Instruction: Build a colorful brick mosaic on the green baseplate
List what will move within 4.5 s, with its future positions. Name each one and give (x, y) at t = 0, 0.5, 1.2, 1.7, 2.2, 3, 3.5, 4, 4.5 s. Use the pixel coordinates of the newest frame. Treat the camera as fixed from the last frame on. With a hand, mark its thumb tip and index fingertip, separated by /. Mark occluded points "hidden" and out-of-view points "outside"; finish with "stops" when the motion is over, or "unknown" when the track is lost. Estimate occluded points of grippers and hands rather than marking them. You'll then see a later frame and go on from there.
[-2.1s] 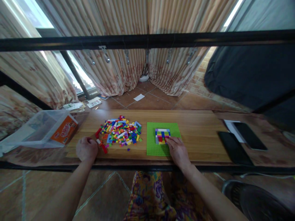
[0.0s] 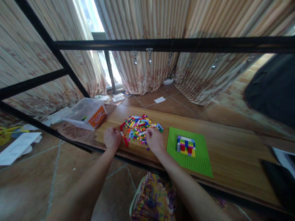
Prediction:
orange brick: hidden hidden (184, 150) (193, 152) (187, 149) stops
right hand: (147, 132)/(145, 131) (145, 129)/(144, 130) (185, 151)/(184, 146) (194, 153)/(191, 147) (188, 150)/(185, 144) (191, 152)/(189, 144) (186, 156)/(186, 148) (188, 156)/(185, 147) (171, 180)/(166, 169)

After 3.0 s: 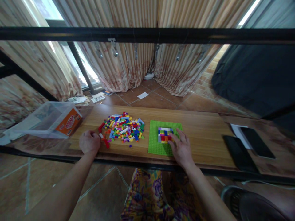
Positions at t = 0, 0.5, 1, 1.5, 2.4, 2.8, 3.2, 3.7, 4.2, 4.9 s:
blue brick: hidden hidden hidden (133, 137) (133, 137) (134, 137) (150, 147) (166, 144) (160, 138) (160, 138)
right hand: (170, 141)/(168, 134) (166, 146)/(166, 138) (168, 145)/(165, 138) (154, 171)/(148, 163) (135, 142)/(137, 137) (138, 139)/(136, 135) (154, 150)/(152, 145) (169, 147)/(167, 143) (159, 140)/(160, 139) (161, 144)/(162, 138)

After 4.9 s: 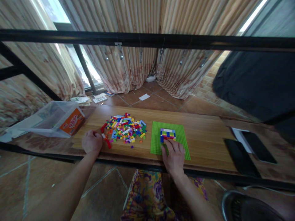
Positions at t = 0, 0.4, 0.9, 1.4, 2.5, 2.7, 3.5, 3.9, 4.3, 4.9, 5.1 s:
dark green brick: hidden hidden hidden (144, 129) (143, 128) (142, 129) (180, 141) (175, 141) stops
right hand: (163, 146)/(164, 139) (158, 146)/(161, 135) (156, 147)/(161, 136) (178, 153)/(182, 143) (143, 130)/(140, 128) (141, 130)/(139, 128) (181, 144)/(181, 135) (175, 144)/(173, 134) (180, 138)/(182, 134) (173, 137)/(178, 134) (174, 137)/(178, 135)

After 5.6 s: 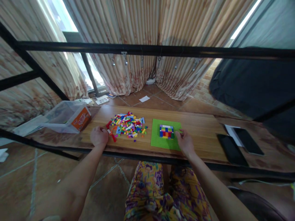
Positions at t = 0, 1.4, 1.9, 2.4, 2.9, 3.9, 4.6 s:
long red brick: (113, 138) (123, 137) stops
right hand: (176, 131)/(178, 130) (127, 139)/(125, 140) (133, 118)/(131, 117) (130, 121)/(129, 121) (131, 122)/(129, 122) (169, 138)/(168, 136) (166, 136)/(163, 134)

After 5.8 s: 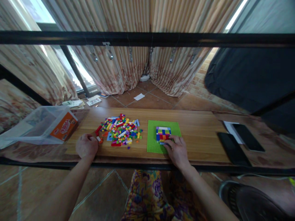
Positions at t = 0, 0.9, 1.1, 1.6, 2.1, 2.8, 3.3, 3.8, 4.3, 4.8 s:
green baseplate with brick mosaic: (164, 136) (164, 136) (164, 136) (164, 133) (166, 133) (172, 139) (170, 148) (168, 138) stops
small lavender brick: (162, 143) (161, 139) (161, 138) (161, 136) (161, 136) hidden hidden hidden hidden hidden
right hand: (165, 144)/(163, 143) (163, 138)/(164, 139) (164, 138)/(166, 134) (162, 137)/(167, 130) (171, 130)/(172, 125) (164, 135)/(174, 126) (170, 154)/(166, 134) (175, 134)/(180, 129) (160, 124)/(165, 118) (157, 127)/(161, 120)

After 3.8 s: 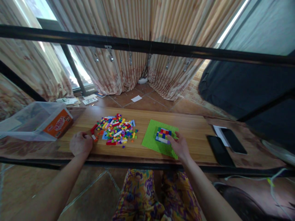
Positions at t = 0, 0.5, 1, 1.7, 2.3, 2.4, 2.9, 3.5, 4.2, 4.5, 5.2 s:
left hand: (86, 136)/(87, 135) (87, 136)/(87, 135) (86, 136)/(87, 136) (85, 136)/(88, 137) (86, 137)/(88, 135) (86, 136)/(86, 134) (94, 133)/(94, 130) (94, 133)/(96, 132) (91, 134)/(93, 133) stops
right hand: (169, 135)/(173, 131) (155, 125)/(160, 120) (152, 128)/(156, 122) unknown

